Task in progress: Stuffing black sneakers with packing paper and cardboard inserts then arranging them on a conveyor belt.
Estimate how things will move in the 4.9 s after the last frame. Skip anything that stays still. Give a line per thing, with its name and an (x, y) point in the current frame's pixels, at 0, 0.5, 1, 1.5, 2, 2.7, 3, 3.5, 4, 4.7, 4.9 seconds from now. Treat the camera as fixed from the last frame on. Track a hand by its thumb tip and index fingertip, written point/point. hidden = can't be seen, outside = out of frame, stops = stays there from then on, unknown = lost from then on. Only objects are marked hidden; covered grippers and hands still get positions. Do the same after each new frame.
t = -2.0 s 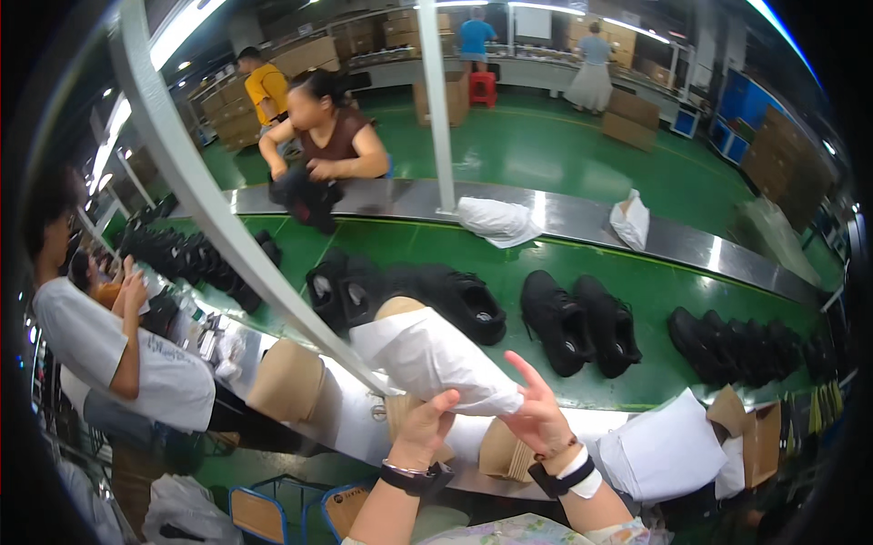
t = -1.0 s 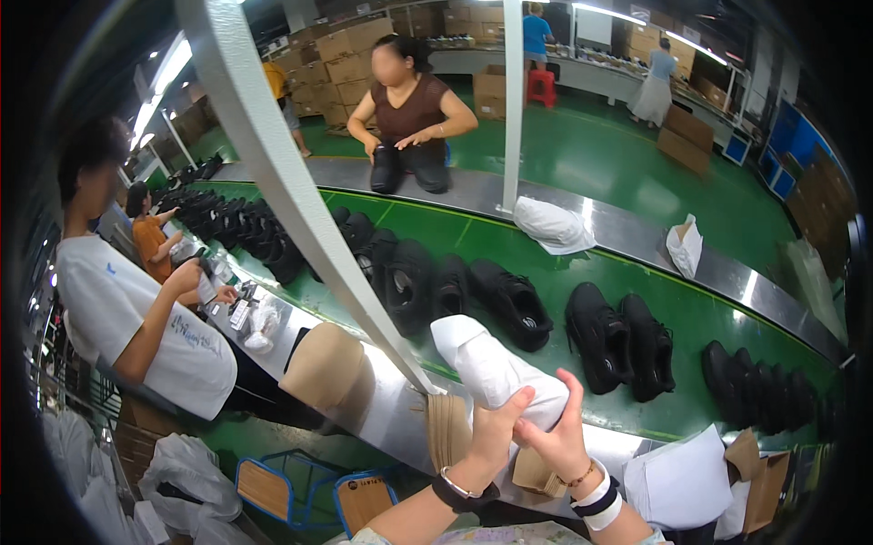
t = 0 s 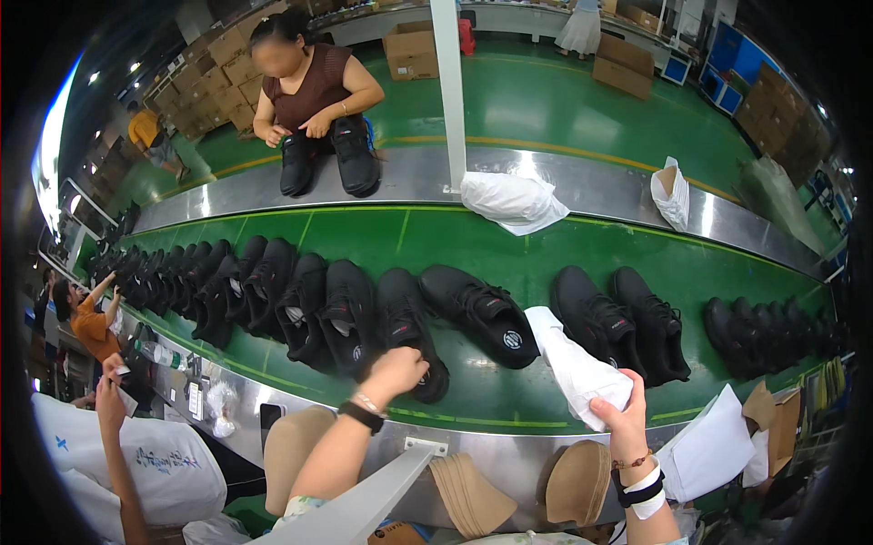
cardboard insert wrapped in white paper: (580, 371) (436, 372) (392, 337) (367, 332) (344, 327) stops
black sneaker: (408, 331) (402, 316) (395, 312) (382, 310) (350, 325) stops
brown cardboard insert: (577, 482) (577, 482) (577, 482) (577, 482) (577, 482) (563, 466) (558, 451) (637, 482) (663, 465) hidden hidden
white packing paper: hidden hidden hidden hidden hidden (704, 452) (704, 452) (711, 454) (704, 449) (668, 486) (678, 490)
left hand: (430, 365)/(417, 366) (396, 342)/(391, 307) (384, 326)/(380, 309) (374, 335)/(373, 319) (283, 352)/(275, 333) (571, 458)/(562, 453) (558, 452)/(559, 452) (631, 489)/(629, 494) (665, 446)/(667, 450) (670, 462)/(671, 448) (664, 442)/(663, 434)
right hand: (595, 402)/(616, 372) (456, 386)/(483, 355) (389, 355)/(392, 334) (370, 356)/(369, 353) (697, 303)/(691, 278) (579, 474)/(593, 450) (566, 467)/(578, 443) (683, 445)/(703, 432) (704, 461)/(702, 449) (678, 490)/(689, 434) (685, 483)/(704, 425)

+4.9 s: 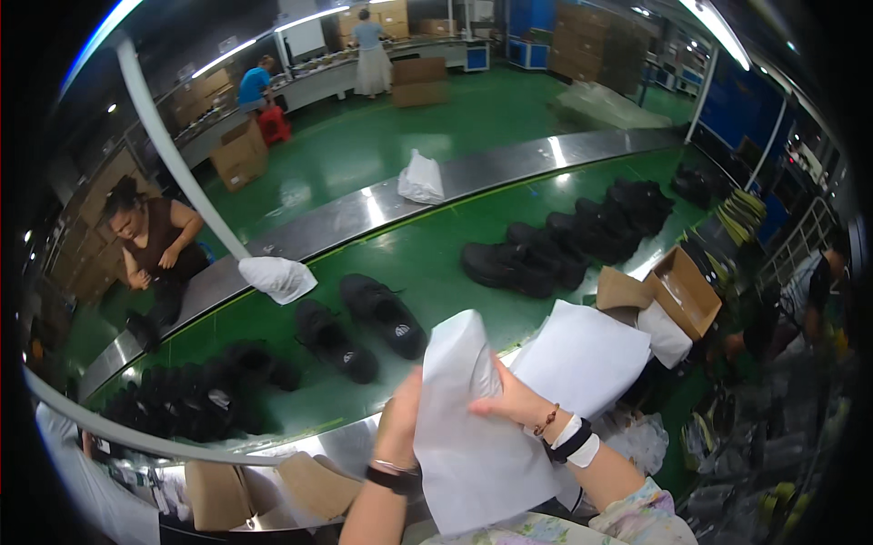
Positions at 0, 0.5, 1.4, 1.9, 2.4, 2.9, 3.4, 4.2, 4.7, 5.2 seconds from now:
black sneaker: (262, 365) (262, 365) (262, 365) (262, 365) (262, 365) (262, 365) (221, 366) (222, 359) (227, 355) (216, 375)
white packing paper: (467, 416) (363, 406) (261, 417) (253, 413) (256, 408) (254, 368) (233, 368) (230, 367) (247, 374) (216, 369)
left hand: (409, 379)/(423, 373) (355, 410)/(359, 385) (244, 409)/(266, 392) (248, 414)/(268, 392) (273, 408)/(270, 399) (213, 469)/(216, 465) (240, 368)/(235, 357) (233, 362)/(232, 357) (234, 367)/(233, 360) (210, 446)/(211, 441)
right hand: (469, 406)/(484, 346) (381, 410)/(384, 356) (308, 434)/(308, 409) (308, 396)/(302, 386) (298, 426)/(308, 386) (265, 367)/(292, 344) (250, 385)/(248, 359) (241, 372)/(243, 353) (253, 388)/(250, 384) (236, 391)/(235, 379)

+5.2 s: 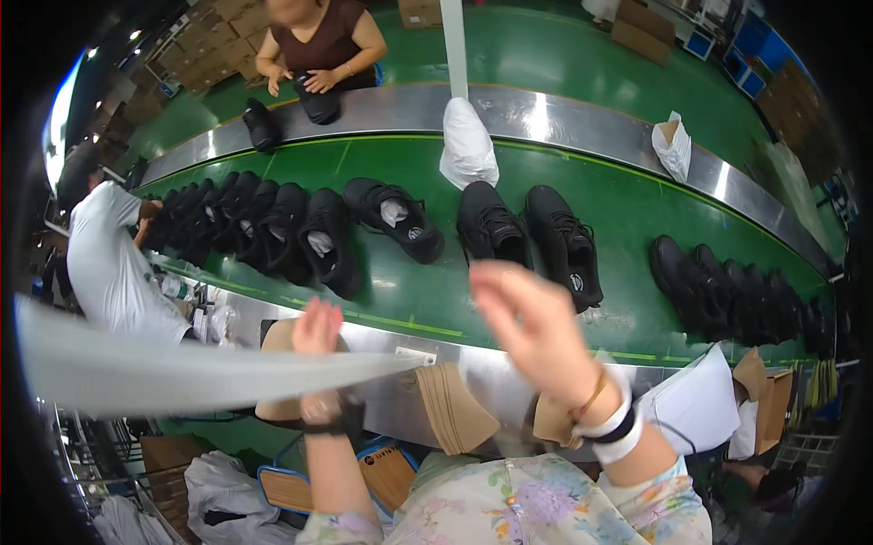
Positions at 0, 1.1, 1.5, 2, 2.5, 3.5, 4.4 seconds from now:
white packing paper: (393, 213) (393, 213) (393, 213) (394, 209) (388, 210) (694, 418) (658, 411)
left hand: (333, 304)/(333, 294) (415, 395)/(427, 395) (380, 236)/(360, 226) (381, 199)/(375, 205) (381, 207)/(377, 204) (433, 466)/(452, 437) (635, 422)/(638, 409)
right hand: (493, 297)/(490, 274) (442, 406)/(450, 374) (415, 232)/(411, 225) (399, 228)/(403, 209) (395, 219)/(404, 213) (634, 448)/(686, 406) (680, 422)/(685, 409)

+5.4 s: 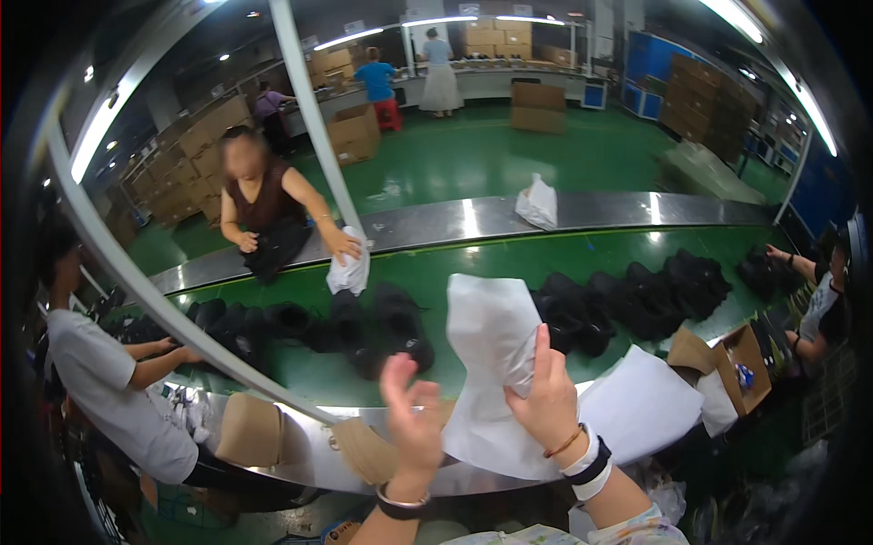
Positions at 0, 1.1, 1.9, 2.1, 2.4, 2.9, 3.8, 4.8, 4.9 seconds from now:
white packing paper: (494, 368) (215, 439) (268, 407) (288, 403) (300, 385) (327, 312) (310, 336) stops
left hand: (437, 383)/(413, 358) (207, 454)/(219, 433) (274, 430)/(287, 402) (295, 428)/(298, 401) (317, 398)/(314, 388) (299, 418)/(299, 414) (310, 325)/(308, 323) (301, 332)/(299, 327) (306, 333)/(304, 327)
right hand: (510, 393)/(545, 330) (290, 467)/(281, 441) (356, 395)/(338, 393) (353, 401)/(339, 402) (351, 424)/(370, 367) (348, 323)/(371, 303) (318, 364)/(321, 343) (316, 353)/(314, 354) (319, 361)/(314, 356)

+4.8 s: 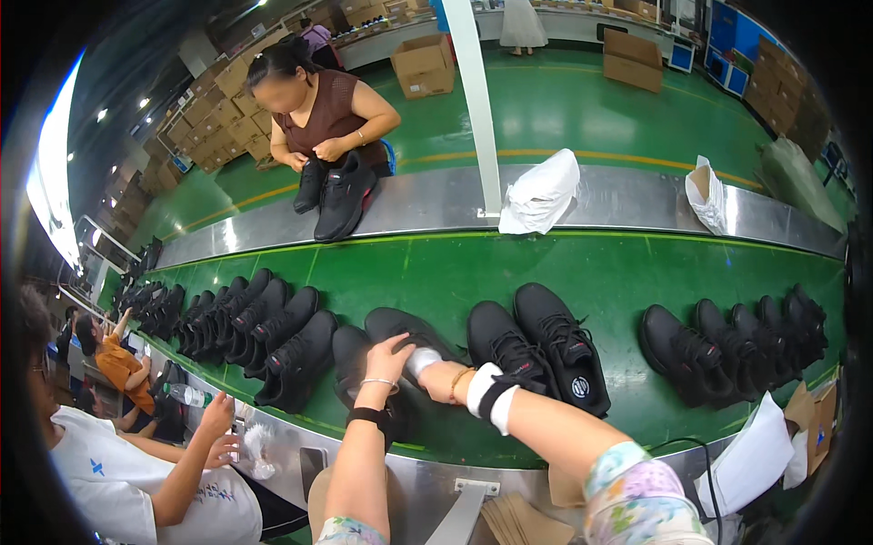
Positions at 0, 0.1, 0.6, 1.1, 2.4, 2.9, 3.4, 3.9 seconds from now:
black sneaker: (406, 338) (410, 336) (403, 363) stops
white packing paper: (424, 362) (426, 356) (396, 366) stops
brown cardboard insert: hidden hidden hidden (587, 459) (653, 509) (713, 520) (702, 496) hidden
white packing paper: (745, 456) (745, 456) (745, 456) (745, 456) (745, 456) (741, 464) (737, 502) (700, 532)
left hand: (412, 346)/(406, 335) (419, 347)/(413, 335) (394, 344)/(368, 315) outside (612, 505)/(614, 508) (666, 517)/(668, 520) (689, 493)/(692, 489) (726, 523)/(735, 515)
right hand: (439, 384)/(434, 383) (435, 385)/(426, 374) (513, 322)/(500, 307) (587, 475)/(598, 435) (636, 475)/(654, 453) (713, 464)/(732, 449) (716, 532)/(717, 514) (714, 531)/(735, 480)

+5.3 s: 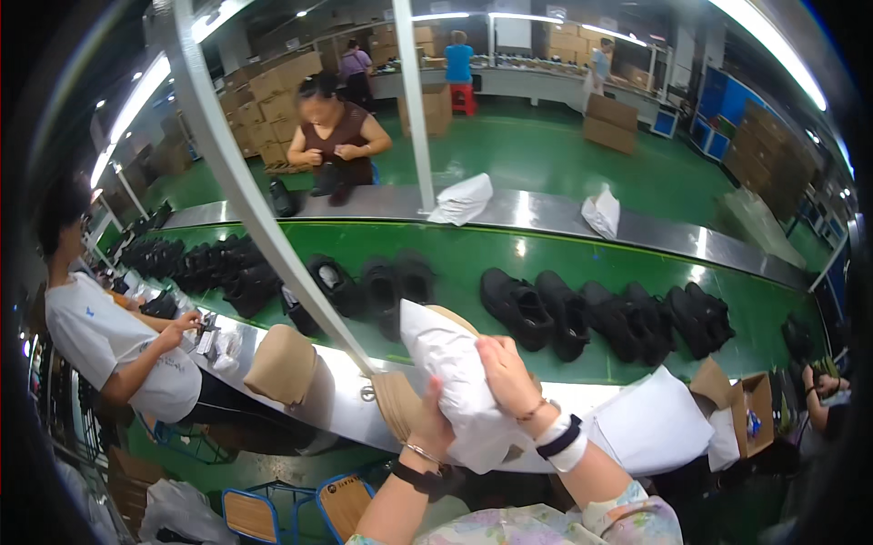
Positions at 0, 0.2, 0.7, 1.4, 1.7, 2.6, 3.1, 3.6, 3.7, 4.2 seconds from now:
brown cardboard insert: (454, 320) (458, 320) (400, 314) (424, 304) (441, 306) (393, 328) (397, 319) (400, 312) (391, 304) hidden
white packing paper: (461, 384) (465, 384) (433, 362) (444, 348) (460, 351) (415, 354) (437, 353) (423, 303) (415, 297) (398, 287)
left hand: (433, 375)/(460, 363) (433, 363)/(456, 354) (416, 354)/(423, 343) (411, 357)/(435, 339) (420, 362)/(448, 343) (431, 370)/(435, 359) (382, 333)/(390, 338) (385, 321)/(382, 315) (375, 355)/(364, 341) (357, 289)/(358, 272)
right hand: (482, 345)/(481, 340) (476, 344)/(481, 341) (504, 381)/(508, 354) (474, 392)/(471, 386) (492, 382)/(488, 357) (435, 400)/(476, 350) (459, 393)/(484, 351) (444, 323)/(440, 325) (437, 312)/(433, 316) (416, 301)/(422, 303)

